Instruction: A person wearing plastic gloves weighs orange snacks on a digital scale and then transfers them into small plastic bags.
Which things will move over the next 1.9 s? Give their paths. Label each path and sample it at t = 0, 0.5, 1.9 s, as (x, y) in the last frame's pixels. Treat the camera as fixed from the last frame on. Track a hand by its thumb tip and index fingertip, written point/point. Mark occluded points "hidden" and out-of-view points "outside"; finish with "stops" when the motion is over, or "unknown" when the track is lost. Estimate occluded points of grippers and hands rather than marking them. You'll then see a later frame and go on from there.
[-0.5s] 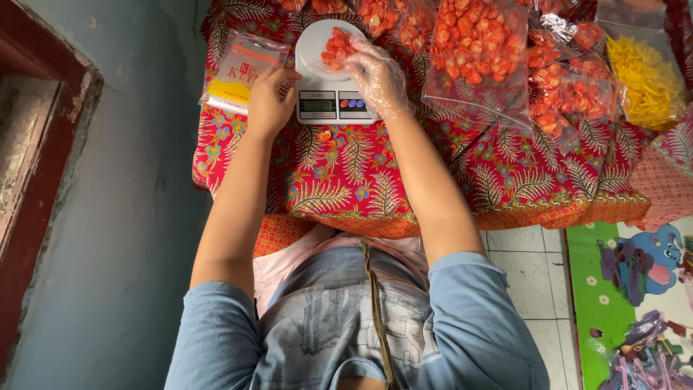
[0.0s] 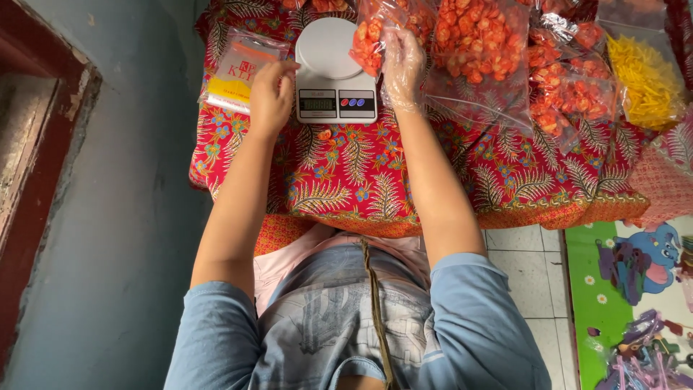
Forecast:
small plastic bag of orange snacks: (369, 46) (375, 26) (341, 52)
left hand: (287, 76)/(295, 68) (244, 57)/(255, 45) (247, 61)/(261, 50)
right hand: (385, 37)/(383, 34) (396, 34)/(390, 28) (370, 68)/(354, 50)

